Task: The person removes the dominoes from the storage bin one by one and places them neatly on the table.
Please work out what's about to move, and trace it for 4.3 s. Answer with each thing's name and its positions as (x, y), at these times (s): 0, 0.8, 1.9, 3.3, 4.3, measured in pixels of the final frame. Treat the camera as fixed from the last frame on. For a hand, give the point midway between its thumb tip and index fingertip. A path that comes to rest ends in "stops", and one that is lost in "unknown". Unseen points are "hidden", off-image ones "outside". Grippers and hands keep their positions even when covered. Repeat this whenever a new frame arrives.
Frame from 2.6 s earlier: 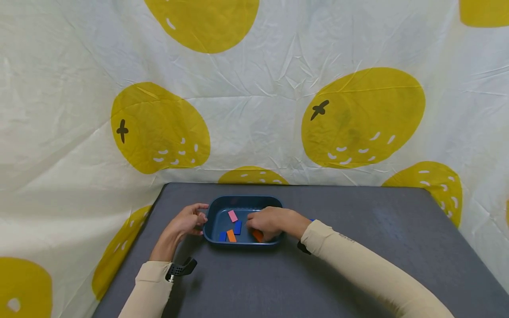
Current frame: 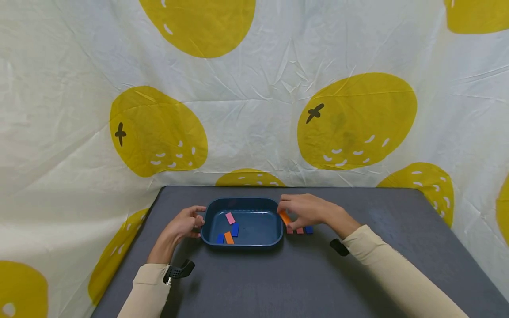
orange domino: (285, 218) (299, 218) (315, 224) (318, 228) (318, 228)
right hand: (289, 223) (303, 223) (319, 226) (321, 226) (288, 215)

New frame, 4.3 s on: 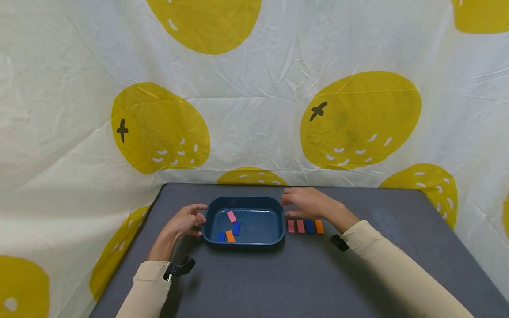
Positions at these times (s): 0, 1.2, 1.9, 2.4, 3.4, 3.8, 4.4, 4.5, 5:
blue domino: (236, 228) (236, 228) (236, 228) (236, 229) (244, 227) (243, 225) (254, 217) (257, 215) (267, 211)
right hand: (290, 213) (257, 218) (243, 224) (242, 229) (247, 228) (247, 228) (257, 219) (260, 218) (270, 214)

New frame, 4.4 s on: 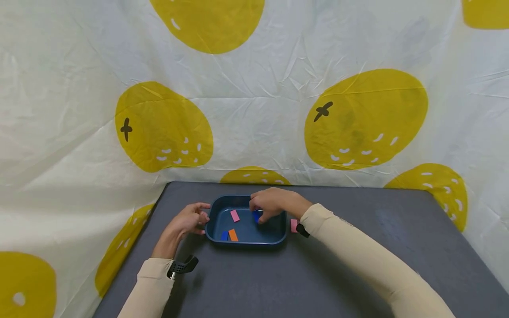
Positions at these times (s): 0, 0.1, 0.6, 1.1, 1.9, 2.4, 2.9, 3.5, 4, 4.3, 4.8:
blue domino: (257, 216) (260, 215) (271, 211) (281, 209) (302, 211) (314, 215) (323, 218) (331, 225) stops
right hand: (261, 219) (263, 218) (273, 214) (285, 212) (307, 214) (319, 217) (329, 221) (335, 227) stops

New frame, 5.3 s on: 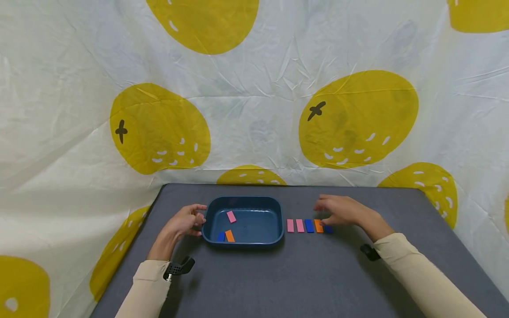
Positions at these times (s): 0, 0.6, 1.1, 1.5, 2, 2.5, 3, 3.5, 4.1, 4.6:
right hand: (324, 220) (304, 216) (290, 214) (279, 215) (265, 218) (252, 218) (240, 219) (237, 219) (236, 222) (237, 225)

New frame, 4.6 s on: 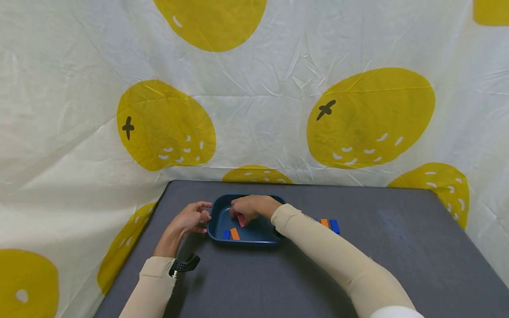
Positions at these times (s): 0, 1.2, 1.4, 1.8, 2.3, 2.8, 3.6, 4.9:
pink domino: (242, 220) (246, 221) (248, 219) (254, 216) (260, 217) (270, 217) (287, 215) (320, 219)
right hand: (243, 224) (251, 224) (254, 223) (259, 220) (265, 221) (274, 220) (292, 220) (326, 222)

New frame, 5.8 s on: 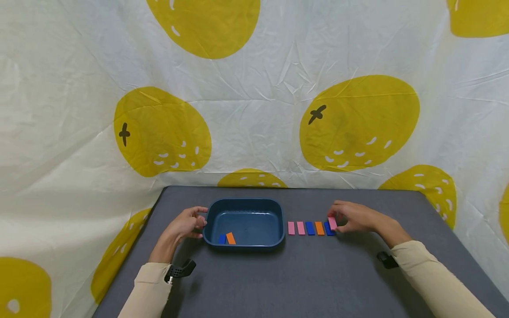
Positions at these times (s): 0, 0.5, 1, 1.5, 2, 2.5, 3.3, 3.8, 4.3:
right hand: (337, 225) (342, 228) (342, 230) (340, 228) (324, 222) (301, 218) (267, 214) (253, 220) (240, 229)

